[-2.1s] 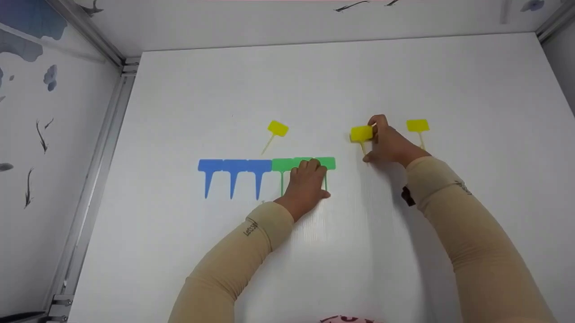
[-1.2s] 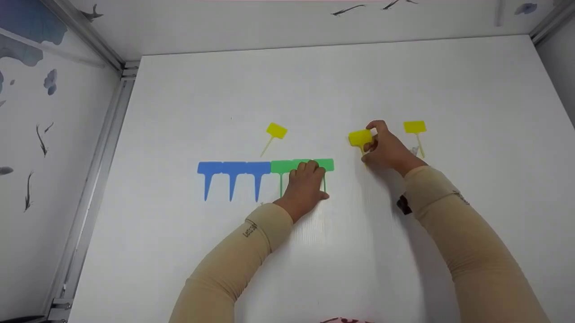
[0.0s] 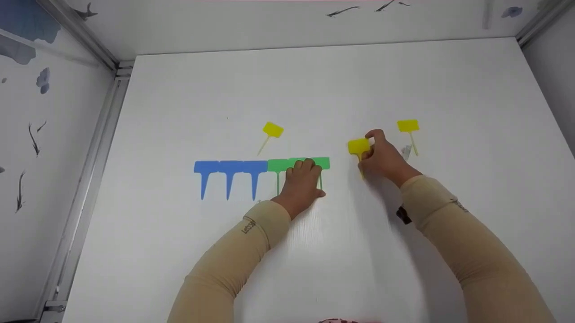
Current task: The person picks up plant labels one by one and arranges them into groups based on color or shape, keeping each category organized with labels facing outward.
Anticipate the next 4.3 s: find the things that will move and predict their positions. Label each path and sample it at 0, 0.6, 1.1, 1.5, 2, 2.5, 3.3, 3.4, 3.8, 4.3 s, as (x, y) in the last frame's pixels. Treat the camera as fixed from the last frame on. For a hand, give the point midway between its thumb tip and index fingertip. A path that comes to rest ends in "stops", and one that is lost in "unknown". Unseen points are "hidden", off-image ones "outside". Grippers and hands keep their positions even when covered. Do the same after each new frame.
yellow plant label: (358, 148) (354, 156) (349, 160) (345, 161) (344, 162) stops
right hand: (367, 151) (363, 158) (359, 162) (355, 164) (354, 165) (352, 166) stops

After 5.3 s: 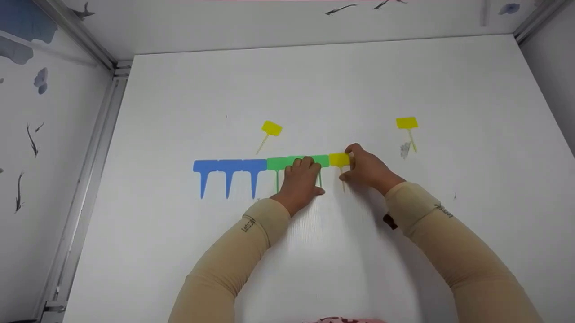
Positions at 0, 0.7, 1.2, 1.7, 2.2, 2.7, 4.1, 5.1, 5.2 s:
left hand: (327, 180) (327, 180) (331, 178) (339, 179) (344, 179) stops
right hand: (348, 165) (348, 166) (348, 165) (353, 163) (364, 164) (376, 158) (416, 129) stops

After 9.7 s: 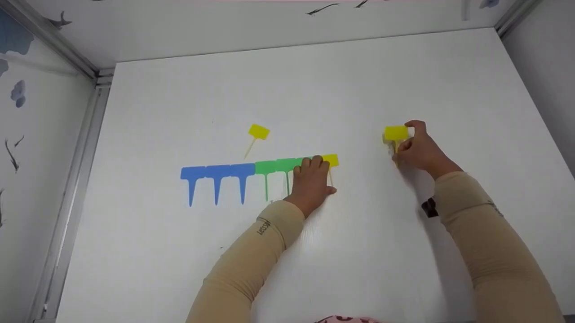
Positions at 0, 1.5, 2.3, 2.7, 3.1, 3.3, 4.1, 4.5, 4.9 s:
yellow plant label: (396, 135) (361, 155) (351, 159) stops
right hand: (403, 142) (370, 159) (360, 163) stops

